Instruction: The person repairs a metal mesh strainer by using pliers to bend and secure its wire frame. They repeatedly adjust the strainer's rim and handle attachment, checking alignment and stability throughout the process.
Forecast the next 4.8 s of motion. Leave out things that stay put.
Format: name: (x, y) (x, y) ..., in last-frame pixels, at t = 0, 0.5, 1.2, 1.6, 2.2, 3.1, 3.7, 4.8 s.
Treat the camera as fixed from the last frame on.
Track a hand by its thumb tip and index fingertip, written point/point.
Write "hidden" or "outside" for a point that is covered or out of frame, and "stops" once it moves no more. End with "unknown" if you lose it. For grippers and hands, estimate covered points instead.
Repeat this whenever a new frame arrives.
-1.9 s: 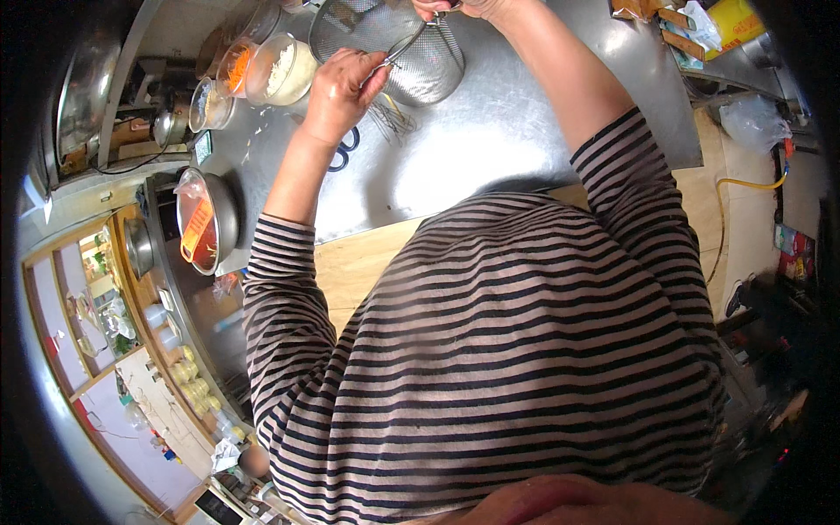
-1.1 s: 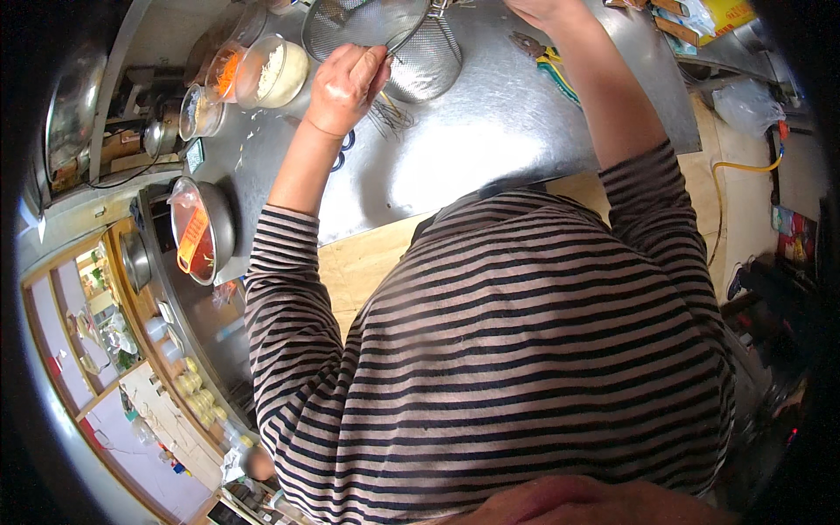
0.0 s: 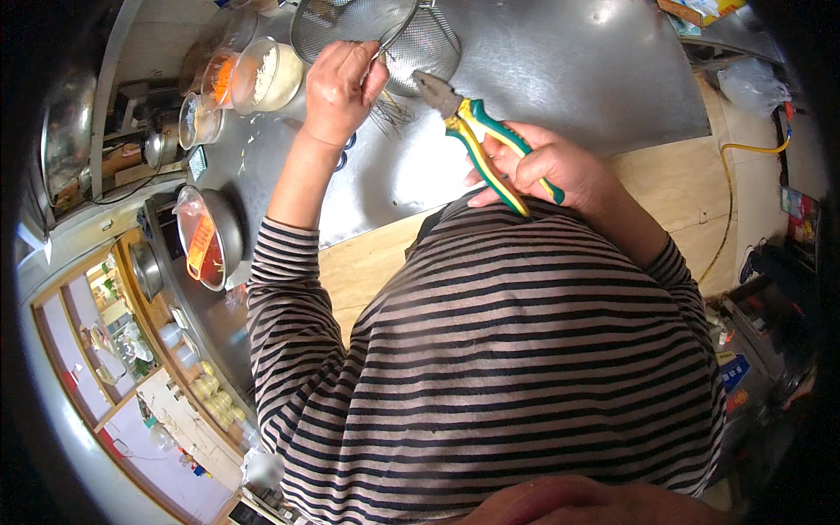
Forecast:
metal mesh strainer with wooden handle: (387, 31) (393, 27) (395, 24) (395, 23) (388, 21) stops
green and yellow pliers: (469, 118) (444, 114) (453, 106) (451, 104) (454, 96) (471, 51) (447, 100) (473, 73)
right hand: (520, 182)/(478, 148) (517, 184)/(446, 139) (515, 166)/(461, 129) (509, 167)/(466, 131) (497, 143)/(475, 121) (521, 69)/(505, 58) (478, 163)/(455, 131) (499, 102)/(488, 72)

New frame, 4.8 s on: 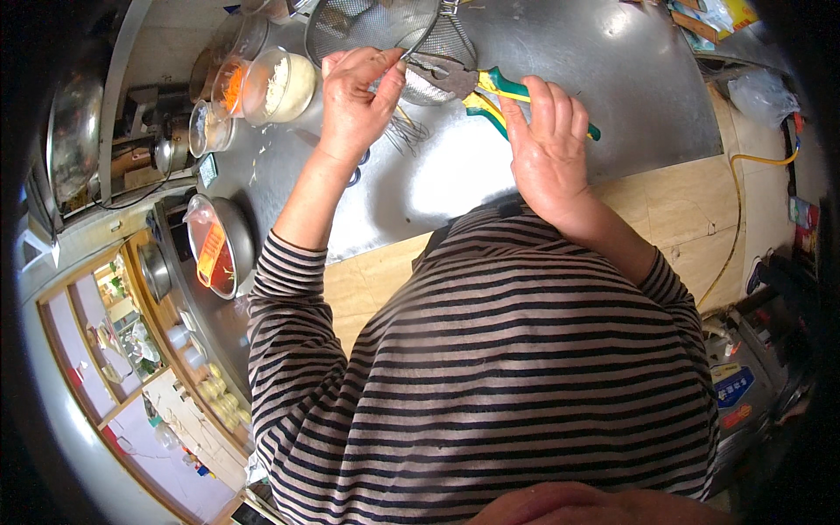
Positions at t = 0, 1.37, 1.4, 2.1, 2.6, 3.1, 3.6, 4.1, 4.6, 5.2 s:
green and yellow pliers: (491, 94) (490, 101) (490, 101) (491, 102) (491, 102) (481, 120) (466, 129) (501, 110) (494, 103) (475, 120)
right hand: (516, 125)/(506, 94) (528, 144)/(505, 106) (529, 144)/(505, 106) (536, 145)/(508, 107) (535, 152)/(515, 123) (521, 194)/(476, 171) (526, 208)/(454, 164) (537, 160)/(512, 114) (525, 144)/(511, 112) (516, 198)/(473, 173)

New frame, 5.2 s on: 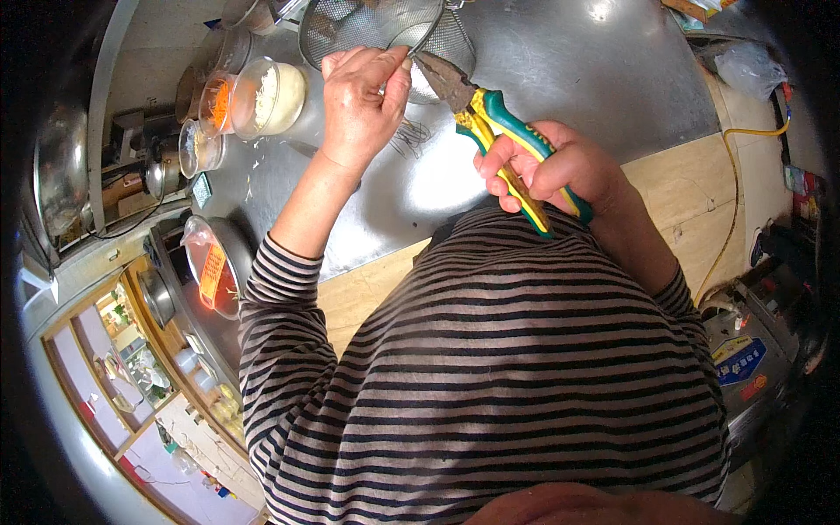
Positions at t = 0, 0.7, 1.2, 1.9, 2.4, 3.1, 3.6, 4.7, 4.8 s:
metal mesh strainer with wooden handle: (394, 33) (396, 25) (397, 26) (399, 27) (399, 26) (389, 23) (393, 34) (397, 56) (408, 61)
green and yellow pliers: (483, 115) (507, 119) (517, 120) (502, 126) (500, 134) (536, 117) (546, 106) (541, 100) (544, 98)
left hand: (409, 66)/(408, 54) (416, 62)/(405, 50) (425, 66)/(404, 57) (423, 64)/(401, 59) (425, 66)/(400, 56) (400, 65)/(385, 62) (386, 53)/(378, 43) (325, 46)/(323, 41) (325, 47)/(324, 43)
right hand: (532, 193)/(485, 171) (549, 195)/(497, 151) (554, 193)/(507, 154) (538, 192)/(504, 163) (533, 195)/(502, 169) (561, 161)/(548, 141) (562, 142)/(557, 127) (541, 129)/(547, 116) (542, 116)/(545, 104)

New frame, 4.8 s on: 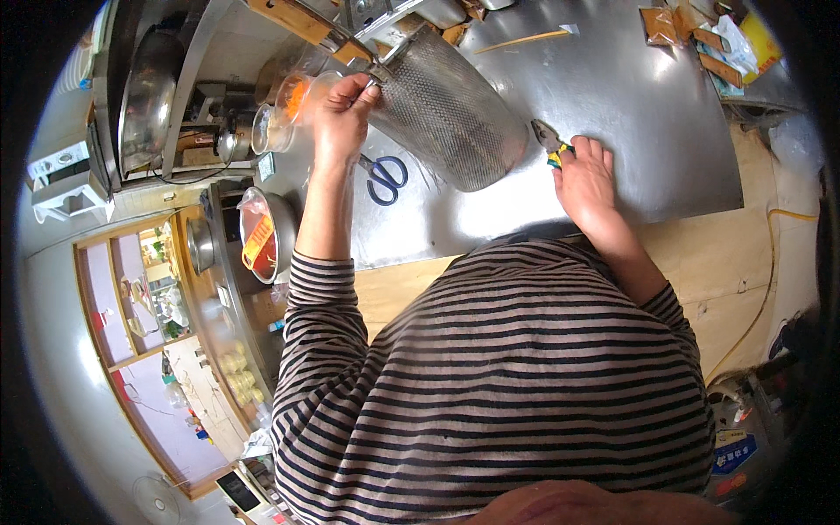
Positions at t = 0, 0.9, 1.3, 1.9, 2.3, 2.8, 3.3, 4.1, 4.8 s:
metal mesh strainer with wooden handle: (440, 108) (453, 111) (459, 112) (426, 73) (376, 86) (371, 82) (377, 76) (430, 84) (434, 75)
green and yellow pliers: (560, 154) (542, 160) (542, 160) (571, 162) (565, 154) (556, 153) (564, 159) (572, 160) (530, 127)
left hand: (374, 87)/(373, 84) (403, 113)/(408, 101) (404, 113)/(411, 97) (420, 122)/(416, 98) (397, 155)/(372, 127) (254, 180)/(282, 203) (254, 160)/(273, 175) (423, 139)/(395, 97) (431, 118)/(408, 110)
right hand: (559, 170)/(566, 158) (462, 72)/(455, 70) (471, 71)/(458, 71) (564, 172)/(575, 139) (553, 159)/(555, 136) (535, 140)/(534, 123) (555, 163)/(562, 132) (575, 195)/(576, 157) (548, 140)/(519, 107)

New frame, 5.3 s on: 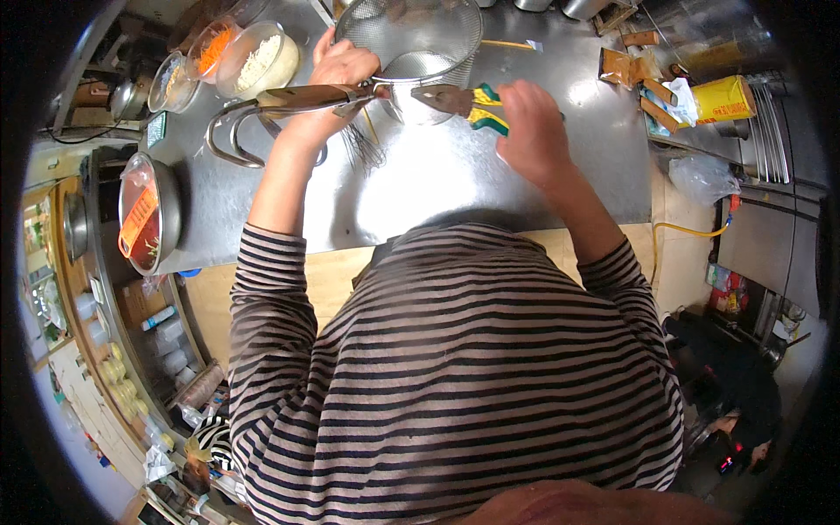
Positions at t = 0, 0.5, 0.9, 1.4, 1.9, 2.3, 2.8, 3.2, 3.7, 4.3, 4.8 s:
metal mesh strainer with wooden handle: (412, 50) (415, 52) (413, 47) (413, 50) (414, 47) (412, 49) (406, 52) (408, 51) (408, 46) (408, 52) (429, 63)
green and yellow pliers: (484, 108) (485, 135) (476, 96) (474, 136) (484, 116) (469, 173) (484, 154) (469, 139) (447, 132) (457, 142) (460, 141)
left hand: (394, 94)/(366, 80) (389, 93)/(371, 77) (389, 91)/(365, 74) (387, 90)/(363, 73) (397, 87)/(366, 70) (383, 91)/(379, 65) (389, 99)/(391, 69) (394, 104)/(405, 67) (387, 106)/(401, 71) (381, 112)/(397, 78) (373, 108)/(406, 91)
right hand: (506, 127)/(499, 94) (498, 123)/(493, 97) (504, 118)/(488, 88) (520, 127)/(491, 97) (512, 144)/(490, 110) (483, 214)/(454, 185) (489, 213)/(482, 178) (507, 216)/(460, 165) (489, 195)/(453, 173) (506, 186)/(466, 159) (516, 178)/(470, 155)

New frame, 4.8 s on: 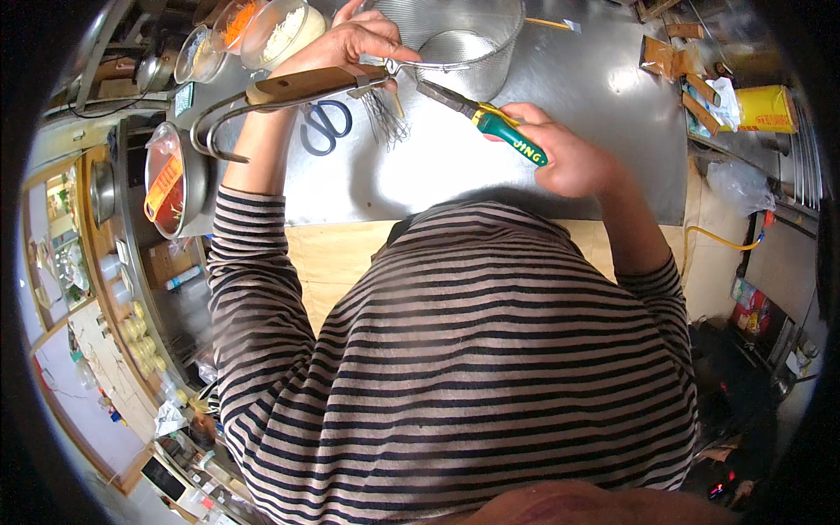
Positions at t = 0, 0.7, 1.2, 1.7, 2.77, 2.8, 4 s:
metal mesh strainer with wooden handle: (449, 37) (465, 38) (467, 23) (463, 22) (446, 32) (446, 32) (428, 38)
green and yellow pliers: (487, 119) (487, 147) (511, 135) (536, 139) (481, 85) (480, 85) (490, 90)
left hand: (389, 82)/(424, 65) (390, 75)/(420, 66) (420, 70)/(443, 48) (506, 66)/(497, 34) (483, 56)/(480, 37) (483, 57)/(481, 38) (493, 186)/(469, 124)
right hand: (543, 163)/(496, 135) (539, 219)/(475, 179) (560, 226)/(493, 165) (516, 210)/(514, 143) (469, 161)/(465, 100) (467, 159)/(463, 101) (476, 108)/(468, 104)

